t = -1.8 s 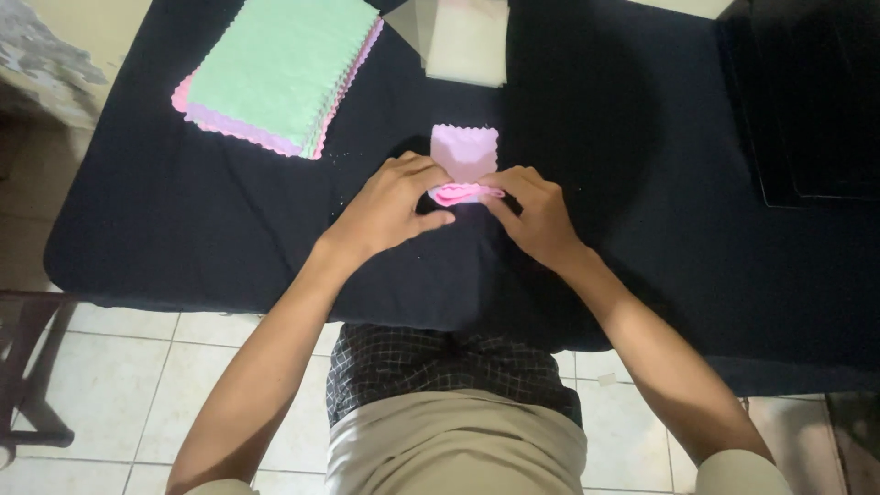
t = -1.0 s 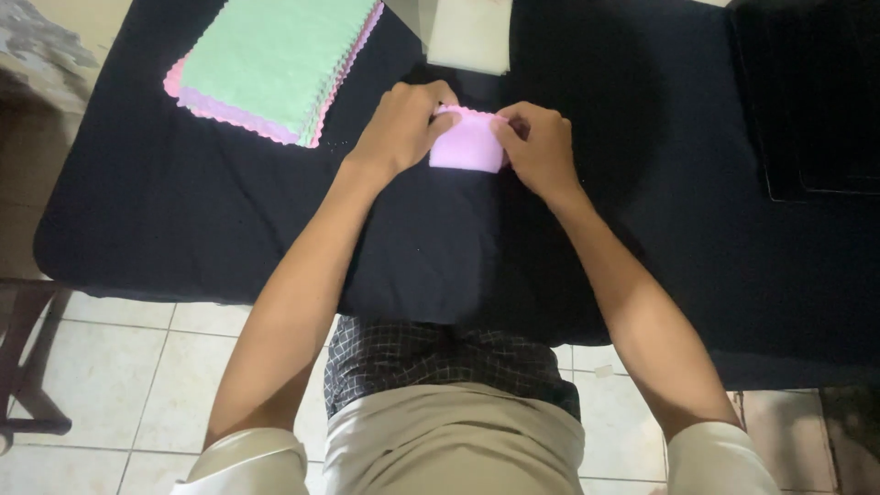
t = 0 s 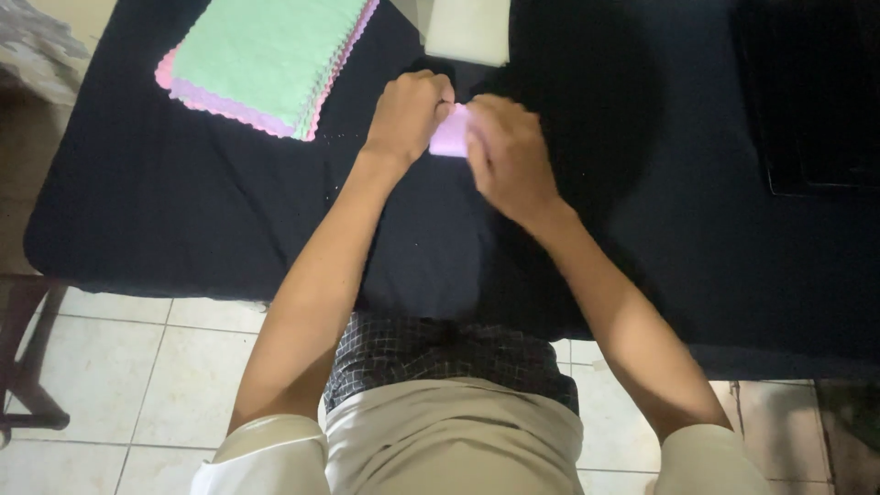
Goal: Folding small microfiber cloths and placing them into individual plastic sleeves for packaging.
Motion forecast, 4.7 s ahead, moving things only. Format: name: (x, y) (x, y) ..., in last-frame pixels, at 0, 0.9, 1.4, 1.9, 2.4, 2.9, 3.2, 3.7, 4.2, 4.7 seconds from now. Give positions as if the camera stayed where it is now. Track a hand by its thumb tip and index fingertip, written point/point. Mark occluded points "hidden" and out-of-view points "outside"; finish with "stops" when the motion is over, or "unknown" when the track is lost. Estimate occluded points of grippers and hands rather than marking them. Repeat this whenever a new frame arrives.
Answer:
clear plastic sleeve: (414, 7) (414, 7) (414, 7) (414, 7) (414, 7) outside outside outside (429, 43) (413, 56)
left hand: (439, 104)/(446, 106) (445, 128)/(451, 121) (503, 163)/(484, 115) (491, 158)/(488, 124) (497, 172)/(497, 137) (486, 179)/(491, 110) (498, 176)/(482, 116) (440, 112)/(434, 72) (437, 90)/(439, 97) (432, 81)/(429, 90)
right hand: (474, 134)/(467, 112) (485, 160)/(486, 120) (486, 169)/(488, 125) (512, 151)/(492, 117) (424, 54)/(415, 27) (389, 40)/(399, 30) (407, 23)/(413, 18) outside outside/(456, 19) (450, 104)/(470, 31)

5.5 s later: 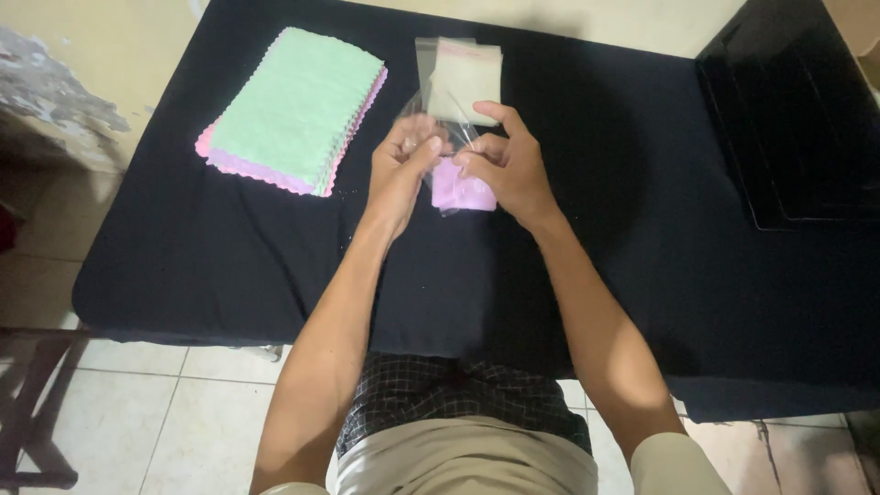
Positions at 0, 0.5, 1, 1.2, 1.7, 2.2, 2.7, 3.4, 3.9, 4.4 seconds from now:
clear plastic sleeve: (437, 148) (416, 149) (409, 152) (417, 146) (415, 127) (415, 145) (410, 146) (404, 137) (406, 144) (400, 137)
left hand: (442, 141)/(435, 122) (401, 119)/(409, 96) (382, 120)/(397, 121) (380, 114)/(403, 108) (400, 119)/(416, 85) (376, 117)/(386, 87) (392, 121)/(397, 89) (359, 107)/(377, 90) (361, 114)/(359, 86) (364, 114)/(365, 90)
right hand: (461, 161)/(475, 105) (452, 175)/(459, 126) (445, 175)/(434, 162) (452, 157)/(451, 156) (455, 155)/(453, 157) (438, 167)/(478, 144) (443, 152)/(442, 154) (456, 165)/(432, 152) (443, 187)/(422, 155) (451, 179)/(447, 152)

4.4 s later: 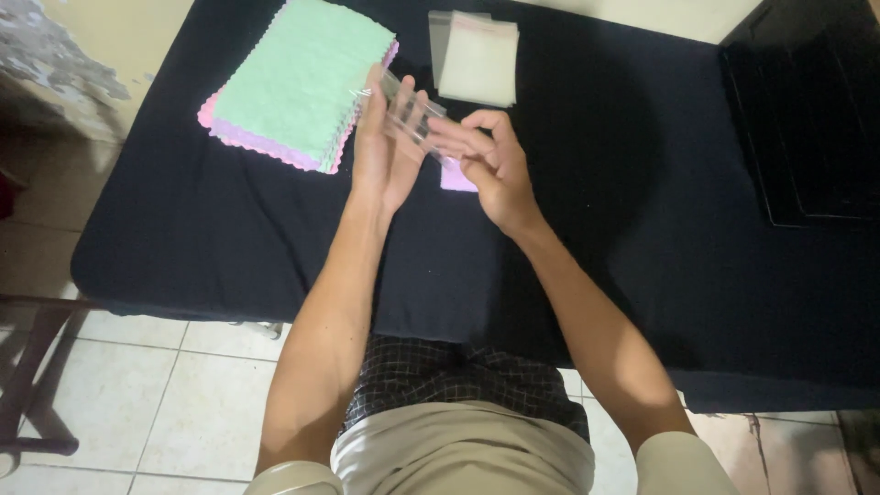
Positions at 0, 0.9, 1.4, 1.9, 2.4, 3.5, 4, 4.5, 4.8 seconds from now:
folded pink-lilac microfiber cloth: (473, 165) (473, 165) (473, 165) (473, 165) (473, 165) (473, 165) (474, 166) (484, 157) (515, 115)
clear plastic sleeve: (411, 115) (408, 124) (404, 125) stops
left hand: (375, 89)/(376, 64) (380, 88)/(378, 64) (362, 87)/(373, 67) (373, 88)/(375, 61) (355, 82)/(368, 61) (351, 85)/(368, 66) (346, 86)/(365, 65) (336, 84)/(362, 70) (328, 89)/(358, 72)
right hand: (463, 162)/(461, 133) (455, 175)/(427, 122) (448, 178)/(411, 143) (452, 186)/(417, 125) (453, 180)/(411, 146) (512, 134)/(503, 122) (480, 173)/(503, 146) (490, 165)/(491, 144) (511, 127)/(522, 107)

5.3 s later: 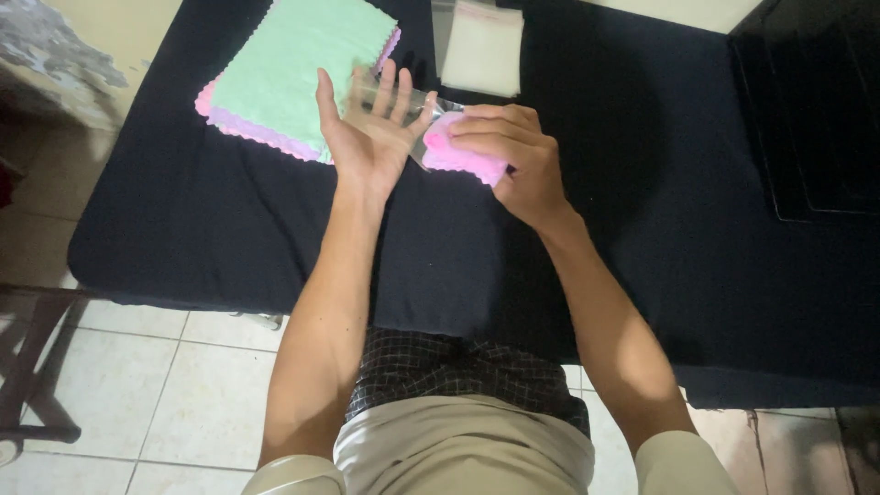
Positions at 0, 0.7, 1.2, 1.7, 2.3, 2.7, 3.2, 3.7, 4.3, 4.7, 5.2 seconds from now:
folded pink-lilac microfiber cloth: (466, 147) (446, 153) (429, 159) (431, 159) (429, 154) (429, 156) (428, 143) (435, 139) (434, 135) (421, 127) (422, 123)
clear plastic sleeve: (401, 117) (398, 116) (401, 109) (402, 108) (401, 104) (400, 104) (405, 105) (419, 111) (418, 108) (410, 106) (415, 102)
left hand: (322, 76)/(361, 59) (307, 84)/(368, 65) (327, 90)/(388, 58) (331, 89)/(394, 61) (330, 84)/(386, 51) (328, 84)/(385, 50) (355, 82)/(414, 54) (366, 85)/(436, 85) (372, 82)/(431, 91) (366, 78)/(424, 77) (369, 79)/(431, 61)
right hand: (470, 143)/(453, 142) (457, 146)/(435, 137) (435, 160)/(423, 137) (420, 169)/(407, 149) (425, 155)/(405, 136) (429, 159)/(399, 144) (434, 150)/(422, 135) (438, 132)/(439, 133) (431, 139)/(438, 132) (415, 172)/(412, 120) (424, 165)/(426, 112)

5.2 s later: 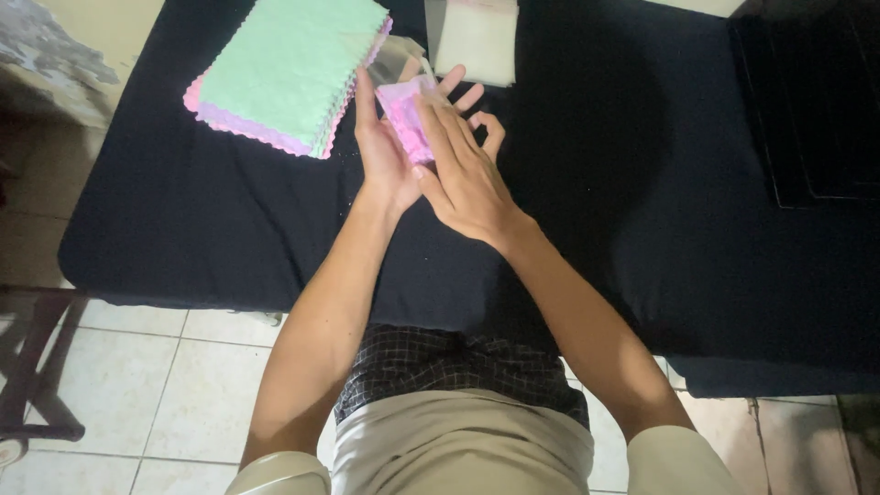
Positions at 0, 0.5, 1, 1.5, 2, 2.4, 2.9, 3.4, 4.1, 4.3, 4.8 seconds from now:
folded pink-lilac microfiber cloth: (414, 118) (422, 120) (431, 115) (429, 114) (427, 115) (423, 118) (430, 106) (430, 105) (420, 88) (411, 83) (409, 73)
clear plastic sleeve: (407, 96) (415, 97) (421, 91) (421, 88) (419, 89) (416, 92) (424, 87) stops
left hand: (359, 73)/(423, 53) (365, 74)/(431, 80) (361, 80)/(427, 53) (360, 78)/(416, 50) (357, 79)/(412, 51) (352, 77)/(417, 53) (379, 74)/(436, 60) (394, 72)/(431, 84) (400, 71)/(435, 82) (391, 73)/(420, 89) (399, 71)/(437, 78)
right hand: (418, 161)/(418, 106) (422, 158)/(412, 101) (421, 155)/(407, 99) (427, 156)/(404, 112) (423, 164)/(412, 115) (418, 169)/(400, 123) (426, 162)/(413, 112) (422, 168)/(410, 116) (435, 160)/(419, 114) (438, 166)/(420, 122) (433, 162)/(422, 111)

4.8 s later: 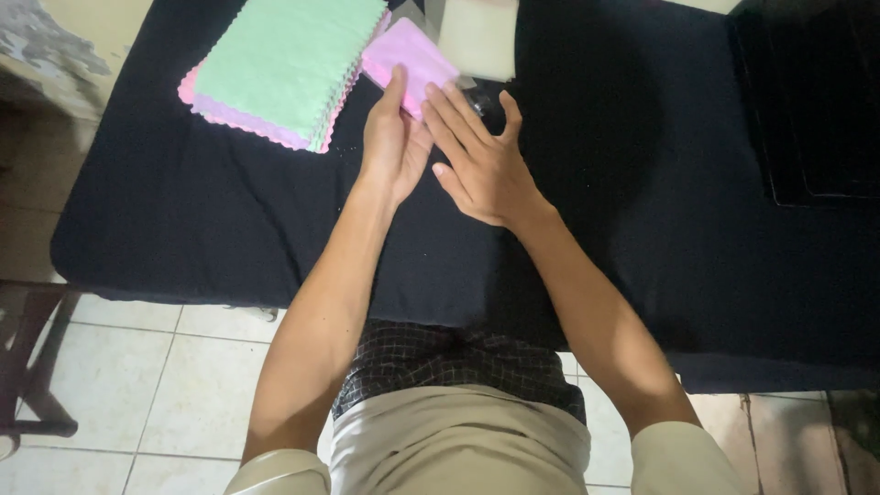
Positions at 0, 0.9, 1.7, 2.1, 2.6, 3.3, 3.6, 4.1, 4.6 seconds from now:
folded pink-lilac microfiber cloth: (410, 67) (435, 59) (446, 55) (485, 83) (489, 73) (476, 74) (477, 88) (482, 102) (476, 121)
clear plastic sleeve: (424, 76) (443, 65) (460, 52) (496, 69) (491, 58) (481, 60) (480, 66) (487, 75) (484, 93)
left hand: (400, 66)/(438, 73) (436, 87)/(442, 93) (434, 85)/(431, 62) (454, 92)/(455, 74) (450, 93)/(452, 90) (446, 88)/(448, 67) (448, 93)/(444, 78) (446, 90)/(450, 83) (453, 96)/(455, 91)
right hand: (434, 158)/(423, 107) (482, 106)/(521, 70) (528, 88)/(561, 46) (507, 95)/(572, 28) (527, 86)/(514, 69) (507, 105)/(512, 94) (513, 111)/(510, 113) (514, 101)/(521, 110) (512, 100)/(511, 74)

